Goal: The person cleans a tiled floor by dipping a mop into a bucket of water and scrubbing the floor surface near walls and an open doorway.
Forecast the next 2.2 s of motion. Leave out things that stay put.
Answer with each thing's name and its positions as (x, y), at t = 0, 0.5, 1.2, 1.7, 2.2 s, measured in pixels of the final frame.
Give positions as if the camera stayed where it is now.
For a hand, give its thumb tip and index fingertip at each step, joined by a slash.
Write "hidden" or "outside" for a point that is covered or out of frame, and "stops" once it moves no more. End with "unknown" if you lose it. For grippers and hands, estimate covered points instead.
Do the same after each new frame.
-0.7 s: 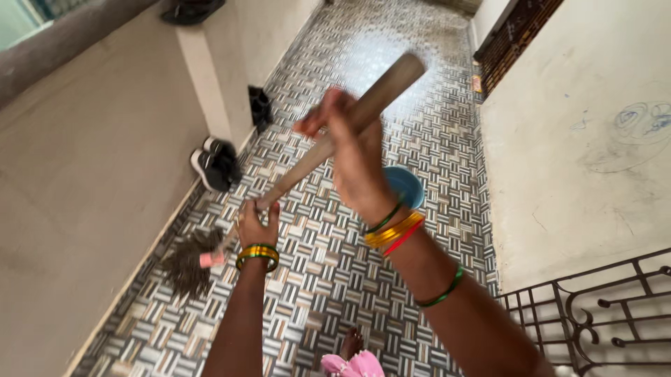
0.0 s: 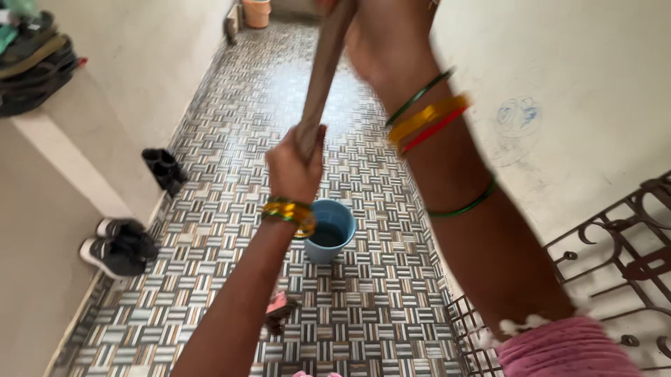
wooden-handled string mop: (307, 136) (480, 37) (403, 111) (376, 144) (374, 137)
left hand: (323, 131)/(313, 127) (503, 19)/outside (416, 114)/(408, 117) (382, 164)/(377, 168) (381, 152)/(375, 159)

